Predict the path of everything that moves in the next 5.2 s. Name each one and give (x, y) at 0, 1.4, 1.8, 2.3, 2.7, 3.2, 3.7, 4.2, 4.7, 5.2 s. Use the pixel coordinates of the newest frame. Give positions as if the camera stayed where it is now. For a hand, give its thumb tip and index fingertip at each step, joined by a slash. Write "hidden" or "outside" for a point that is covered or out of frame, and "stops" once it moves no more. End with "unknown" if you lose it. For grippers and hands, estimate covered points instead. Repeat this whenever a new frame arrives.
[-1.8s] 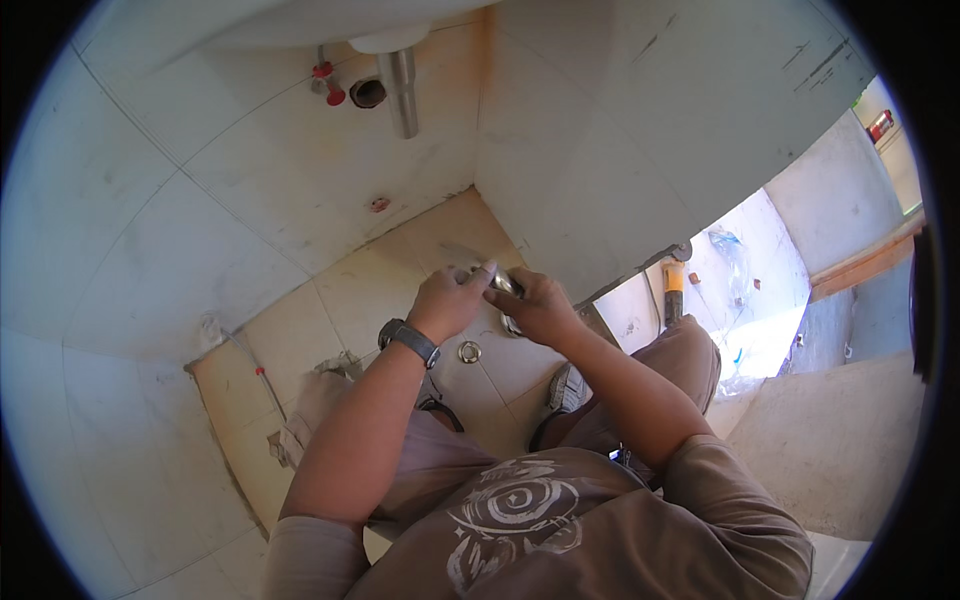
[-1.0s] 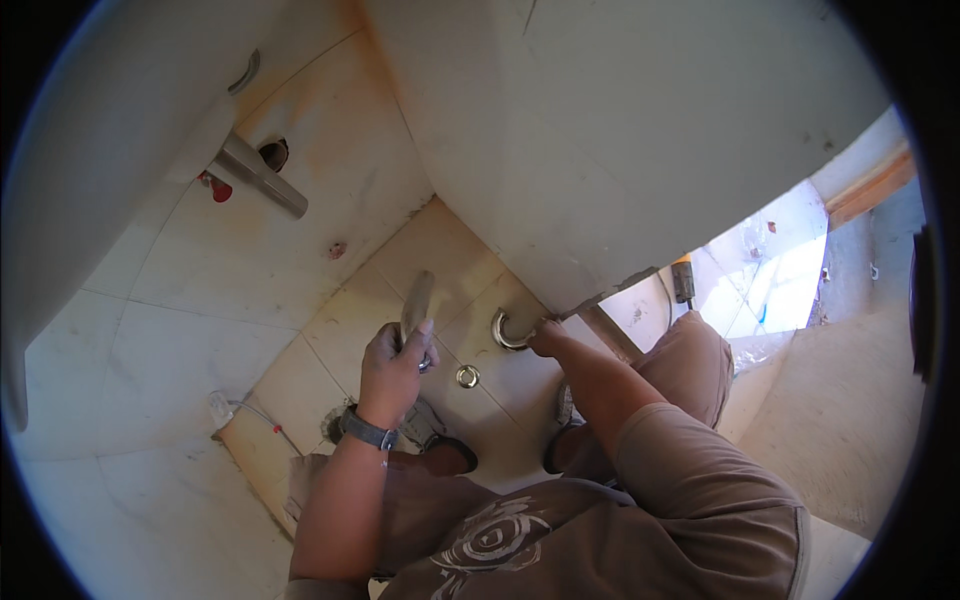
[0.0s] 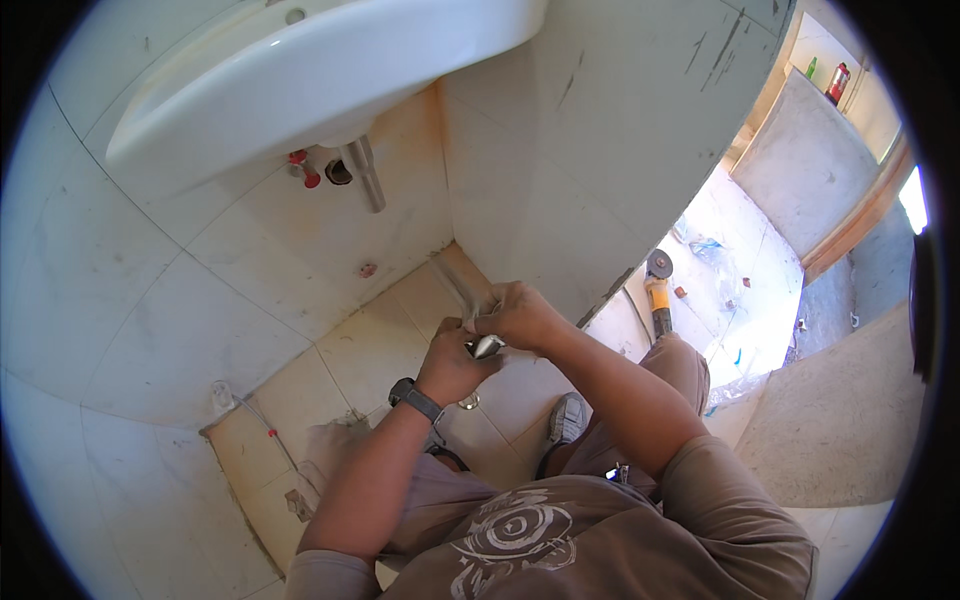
chrome drain pipe with elbow: (466, 297) (489, 312) (483, 308) (491, 309) (476, 300) (473, 286) (475, 274) (473, 267) (490, 251) (478, 248)
chrome U-bend trap: (485, 346) (447, 374) (444, 373) (453, 370) (440, 361) (443, 351) (447, 335) (449, 330) (467, 343) (448, 338)
left hand: (503, 363)/(484, 336) (450, 310)/(453, 316) (447, 307)/(450, 317) (470, 317)/(468, 338) (459, 311)/(457, 327) (466, 316)/(463, 332) (473, 319)/(469, 330) (479, 324)/(475, 330) (500, 353)/(484, 342) (487, 345)/(474, 334)
right hand: (472, 319)/(486, 320) (485, 315)/(470, 318) (481, 323)/(465, 325) (471, 331)/(471, 331) (473, 325)/(461, 321) (468, 321)/(462, 319) (465, 319)/(469, 309) (464, 324)/(469, 306) (477, 256)/(468, 277) (464, 313)/(455, 298)

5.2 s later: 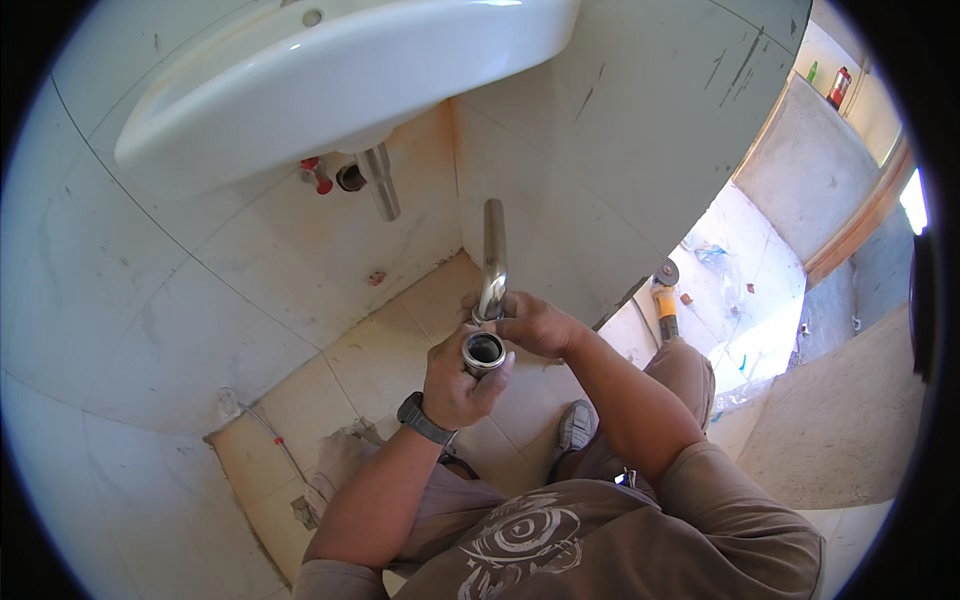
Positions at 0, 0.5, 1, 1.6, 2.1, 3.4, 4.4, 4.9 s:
chrome drain pipe with elbow: (495, 258) (491, 255) (486, 258) (513, 266) (494, 253) (488, 274) (443, 291) (386, 226)
chrome U-bend trap: (482, 352) (482, 353) (480, 346) (504, 360) (490, 355) (488, 347) (488, 348) (425, 299)
left hand: (506, 355)/(494, 345) (509, 355)/(497, 340) (507, 348)/(494, 336) (523, 382)/(513, 358) (520, 364)/(503, 353) (517, 353)/(503, 349) (506, 365)/(497, 338) (442, 309)/(431, 291)
right hand: (481, 324)/(471, 308) (474, 328)/(474, 306) (476, 329)/(480, 309) (505, 250)/(497, 258) (484, 295)/(465, 288) (473, 331)/(466, 333) (460, 320)/(463, 304) (538, 358)/(538, 346)

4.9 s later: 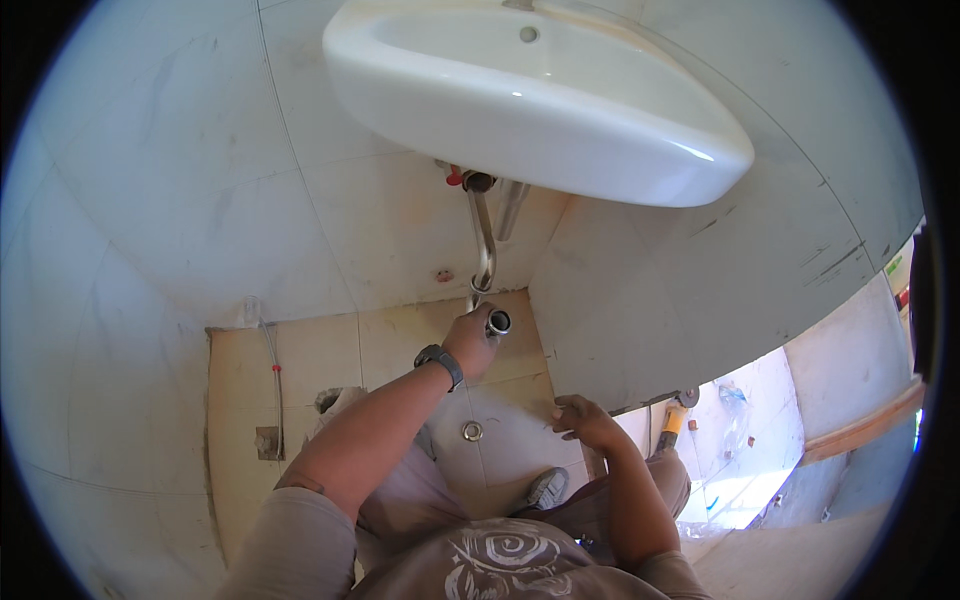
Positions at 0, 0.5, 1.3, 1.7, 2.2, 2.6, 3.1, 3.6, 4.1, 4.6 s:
chrome drain pipe with elbow: (486, 240) (485, 220) (485, 204) (485, 201) (487, 203) (486, 203) (487, 203) (486, 203) (485, 204) (486, 215)
chrome U-bend trap: (487, 318) (497, 291) (496, 256) (496, 255) (498, 259) (497, 258) (499, 257) (499, 257) (496, 258) (471, 258)
left hand: (497, 334)/(496, 314) (503, 307)/(499, 280) (506, 272)/(501, 250) (509, 272)/(504, 250) (510, 273)/(505, 255) (506, 273)/(503, 256) (510, 271)/(506, 254) (508, 270)/(505, 254) (508, 272)/(502, 253) (486, 271)/(482, 257)
right hand: (555, 414)/(557, 404) (562, 429)/(564, 421) (544, 443)/(555, 431) (527, 395)/(536, 377) (511, 276)/(525, 260) (506, 267)/(514, 255) (509, 265)/(517, 249) (509, 266)/(516, 253) (521, 290)/(530, 280) (481, 461)/(478, 450)

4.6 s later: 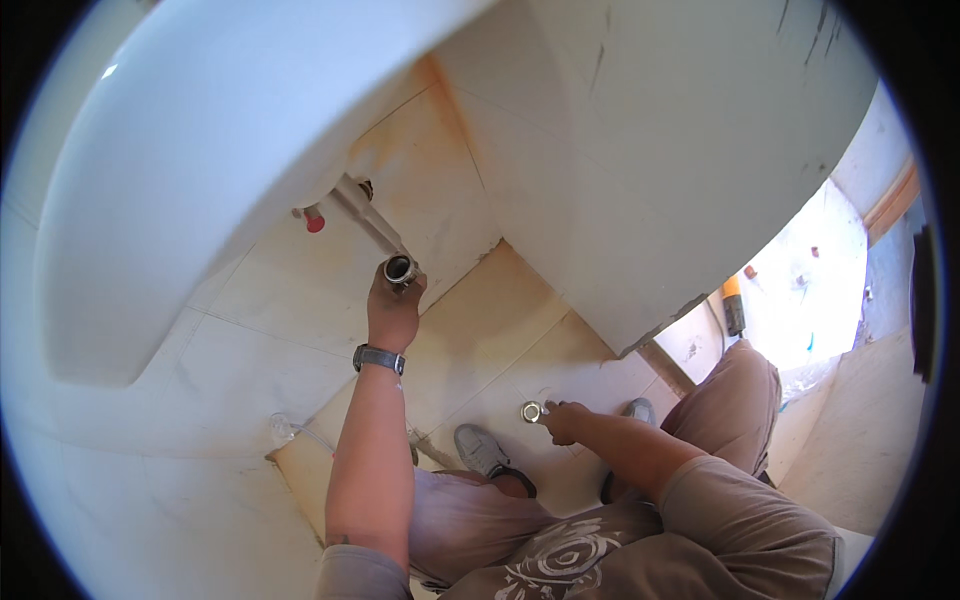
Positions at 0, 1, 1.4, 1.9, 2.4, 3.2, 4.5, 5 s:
chrome drain pipe with elbow: (382, 222) (407, 279) (473, 358) (530, 415) (546, 439) (522, 410) (365, 237) (369, 218)
chrome U-bend trap: (399, 273) (453, 371) (485, 449) (497, 539) (499, 556) (499, 506) (411, 304) (421, 266)
round chrome flange ring: (533, 412) (553, 408) (540, 409) (543, 345) (556, 324) (520, 325) (343, 203) (350, 198)
left hand: (421, 276)/(410, 263) (455, 382)/(448, 368) (482, 457)/(480, 436) (479, 501)/(469, 495) (506, 535)/(495, 534) (519, 504)/(500, 491) (424, 298)/(406, 295) (441, 264)/(419, 258)
right hand: (554, 437)/(548, 425) (552, 428)/(553, 422) (539, 407)/(542, 404) (553, 326)/(536, 332) (572, 301)/(556, 306) (535, 300)/(521, 317) (571, 374)/(569, 373) (575, 379)/(573, 375)

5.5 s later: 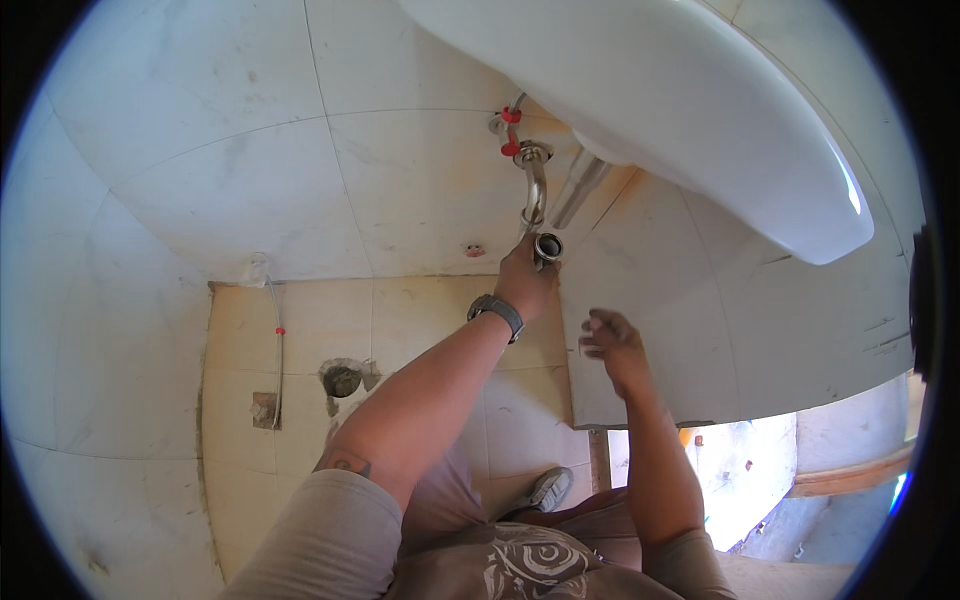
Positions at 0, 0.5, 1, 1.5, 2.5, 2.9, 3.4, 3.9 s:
right hand: (596, 320)/(590, 315) (558, 172)/(552, 172) (544, 162)/(531, 155) (545, 174)/(538, 157) stops

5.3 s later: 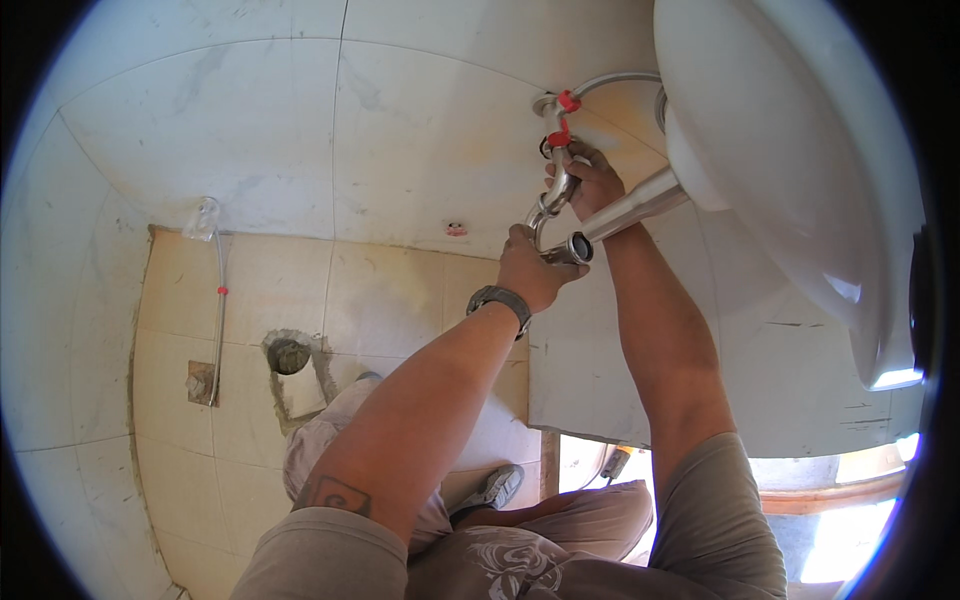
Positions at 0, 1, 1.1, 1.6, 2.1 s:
left hand: (585, 271)/(528, 236) (565, 274)/(535, 240) (563, 274)/(532, 237) (495, 340)/(480, 319) (597, 450)/(613, 391)
right hand: (565, 162)/(567, 144) (564, 164)/(567, 166) (572, 166)/(571, 170) (605, 414)/(598, 399) (769, 511)/(769, 496)

